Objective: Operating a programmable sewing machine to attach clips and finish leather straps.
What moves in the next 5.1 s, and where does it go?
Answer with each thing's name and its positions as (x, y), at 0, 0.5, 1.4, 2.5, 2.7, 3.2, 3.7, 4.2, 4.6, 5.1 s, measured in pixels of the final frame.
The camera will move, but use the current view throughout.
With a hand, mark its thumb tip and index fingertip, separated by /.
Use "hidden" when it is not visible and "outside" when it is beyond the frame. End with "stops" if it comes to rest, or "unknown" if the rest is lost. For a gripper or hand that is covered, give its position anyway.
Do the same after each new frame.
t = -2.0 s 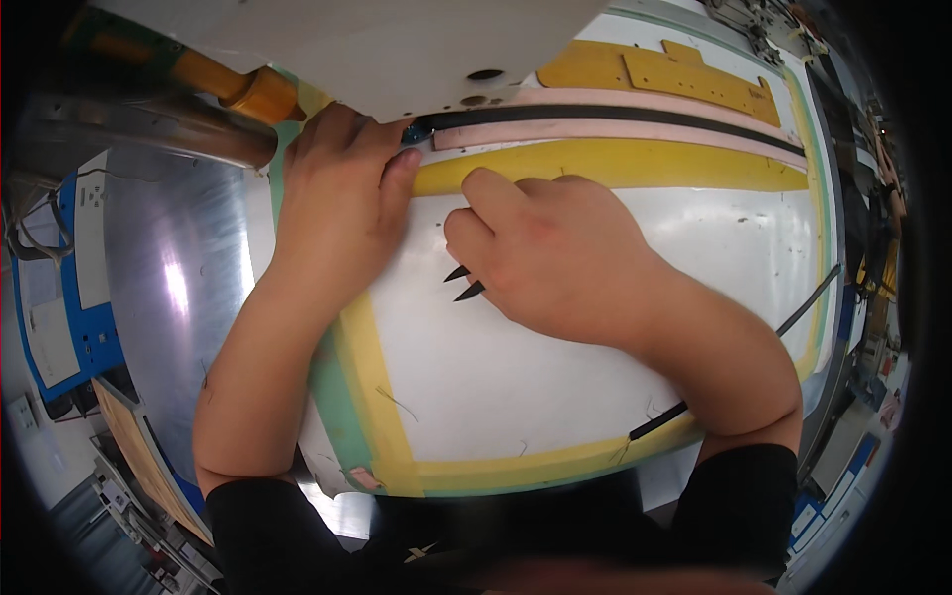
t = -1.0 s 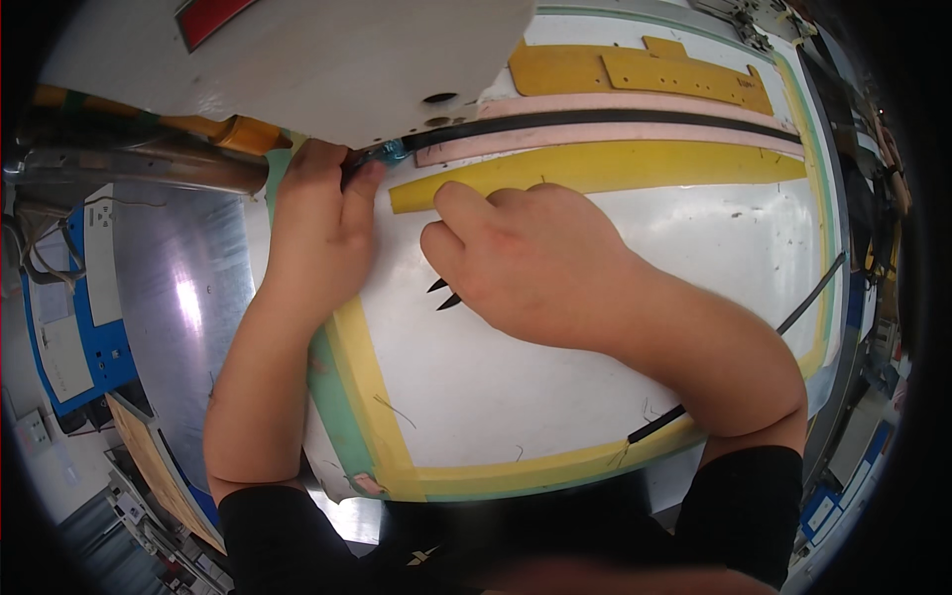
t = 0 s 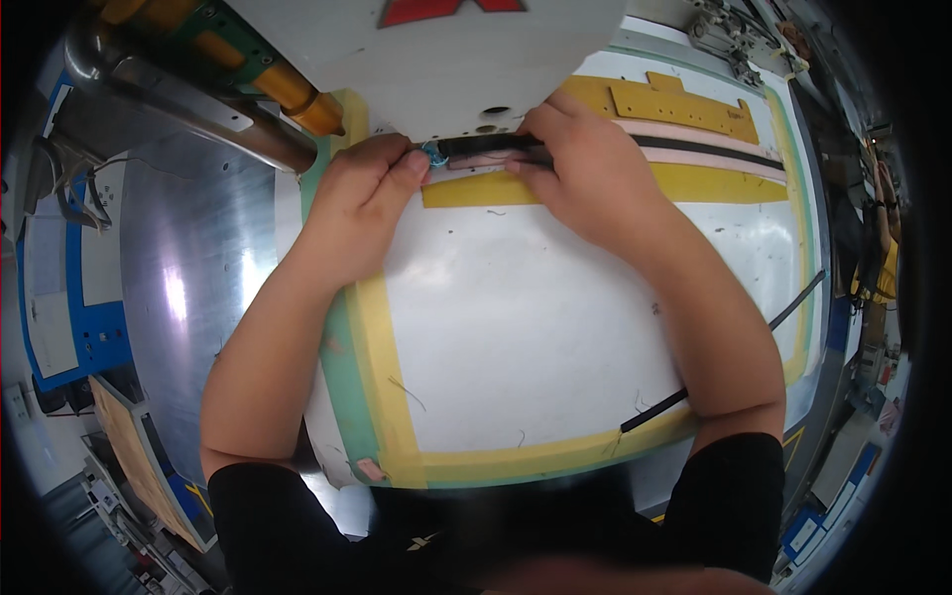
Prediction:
black leather strap with blue-wrapped clip: (647, 143) (580, 204) (596, 294) outside outside outside outside outside outside hidden
black thread snips: hidden hidden (493, 211) outside outside outside outside outside outside hidden
left hand: (419, 157)/(411, 178) (446, 244)/(433, 243) (495, 316)/(475, 310) unknown
right hand: (529, 156)/(524, 136) (554, 211)/(555, 205) (526, 213)/(508, 195) outside outside outside outside outside outside outside

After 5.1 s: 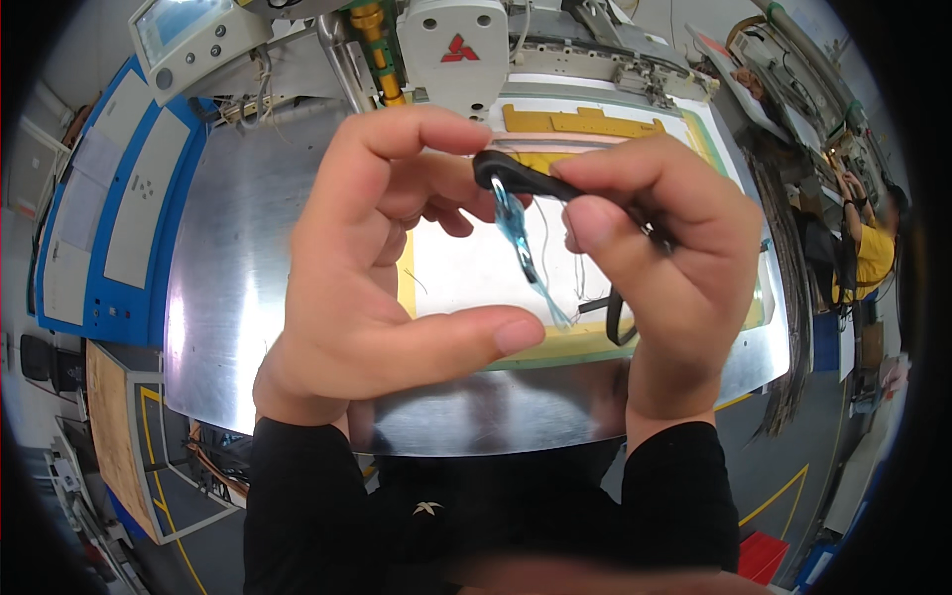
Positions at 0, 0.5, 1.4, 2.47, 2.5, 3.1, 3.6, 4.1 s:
black leather strap with blue-wrapped clip: (547, 184) (594, 287) (574, 309) (552, 309) (552, 309) (540, 334) (540, 327) (434, 246)
black thread snips: (654, 231) (628, 219) (620, 242) (595, 252) (595, 252) (593, 236) (663, 164) (565, 276)
left hand: (529, 332)/(455, 132) (411, 220)/(431, 172) (433, 198)/(467, 227) (419, 180)/(443, 207) (420, 179)/(443, 205) (476, 228)/(481, 231) (433, 179)/(471, 198) (146, 158)/(185, 117)
right hand: (565, 221)/(564, 189) (554, 218)/(536, 239) (536, 245)/(523, 249) (547, 281)/(497, 248) (546, 281)/(497, 248) (524, 242)/(528, 268) (599, 143)/(584, 189) (520, 325)/(508, 291)

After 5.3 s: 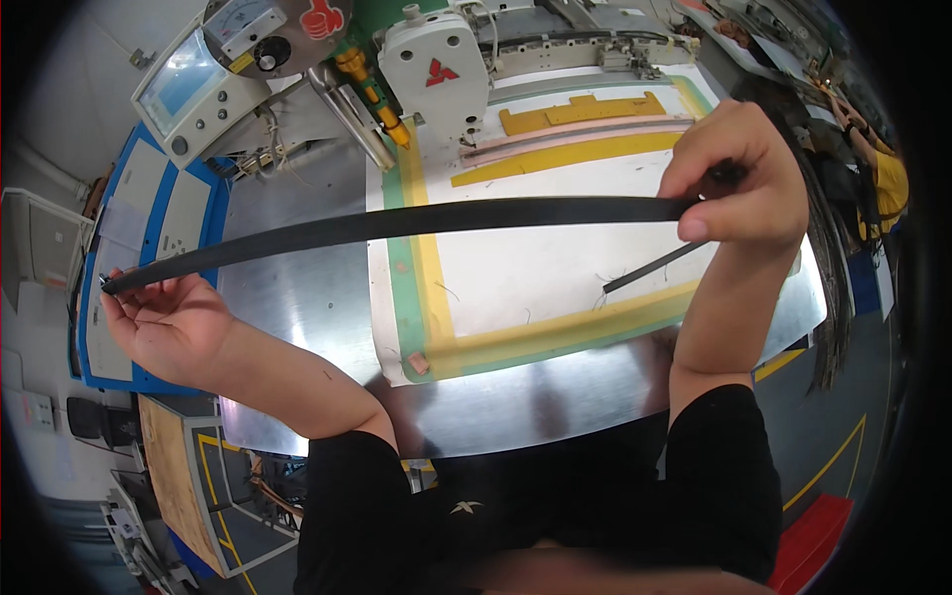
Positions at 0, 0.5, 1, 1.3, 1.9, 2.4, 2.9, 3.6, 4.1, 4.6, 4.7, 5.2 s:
black leather strap with blue-wrapped clip: (454, 216) (531, 58) hidden (852, 415) hidden hidden hidden hidden hidden hidden hidden hidden
black leather strap with blue-wrapped clip: (674, 254) (674, 254) (674, 254) (674, 254) (675, 213) (676, 219) (672, 231) (746, 180) (743, 223) (567, 206) (579, 225) (568, 251)
black thread snips: (723, 174) hidden hidden hidden (814, 397) (823, 362) (761, 229) hidden hidden (596, 229) (597, 248) (625, 268)
left hand: (105, 301)/(111, 280) (127, 237)/(144, 234) (566, 301)/(566, 281) (587, 281)/(599, 248) (565, 258)/(568, 248) (578, 265)/(581, 255) (535, 283)/(528, 274) (352, 105)/(325, 96) outside (525, 232)/(522, 196) (523, 254)/(525, 222) (496, 270)/(509, 236)
right hand: (691, 246)/(674, 190) (859, 136)/(858, 130) unknown

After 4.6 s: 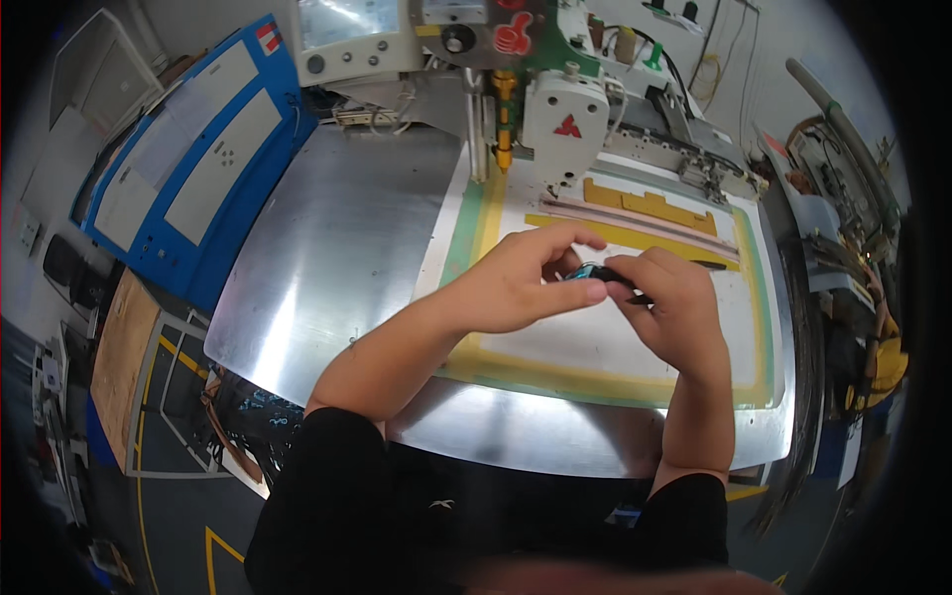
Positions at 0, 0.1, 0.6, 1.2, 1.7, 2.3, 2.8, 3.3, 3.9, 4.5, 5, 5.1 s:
black leather strap with blue-wrapped clip: (617, 277) (620, 296) (602, 313) (597, 331) (592, 347) (606, 293) (597, 249) (604, 244) (619, 298) (612, 308) (616, 302) (618, 299)
black thread snips: (643, 299) (638, 314) (658, 333) (661, 350) (655, 365) (721, 330) (750, 308) (759, 301) (677, 323) (647, 327) (618, 321) (615, 321)
left hand: (594, 278)/(599, 252) (581, 296)/(590, 273) (571, 295)/(584, 276) (569, 312)/(579, 302) (573, 318)/(584, 317) (513, 250)/(525, 246) (424, 187)/(441, 175) (457, 211)/(473, 196) (569, 327)/(577, 312) (569, 325)/(575, 307) stops
right hand: (613, 288)/(617, 267) (610, 301)/(613, 280) (613, 316)/(625, 288) (610, 332)/(629, 300) (606, 350)/(625, 309) (658, 313)/(683, 281) (705, 304)/(723, 270) (725, 281)/(730, 257) (644, 340)/(667, 274) (623, 340)/(646, 285) (619, 343)/(636, 292) (617, 343)/(634, 293)

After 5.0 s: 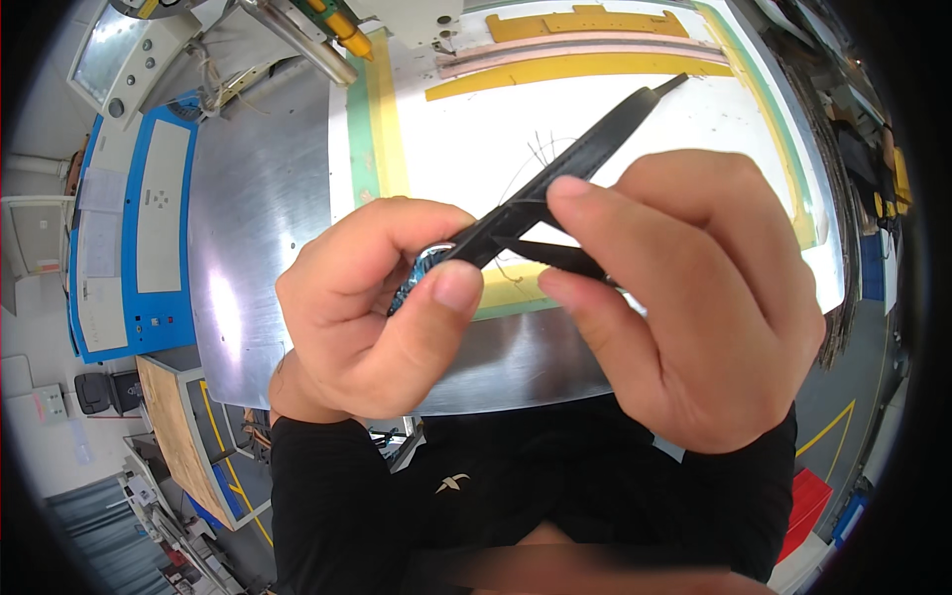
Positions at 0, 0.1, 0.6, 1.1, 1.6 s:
black leather strap with blue-wrapped clip: (583, 159) (587, 155) (582, 151) (578, 147) (536, 114)
black thread snips: (562, 238) (558, 238) (562, 234) (559, 228) (541, 220)
right hand: (585, 265)/(573, 179) (582, 265)/(571, 181) (580, 263)/(568, 188) (572, 256)/(562, 189) (546, 258)/(536, 182)

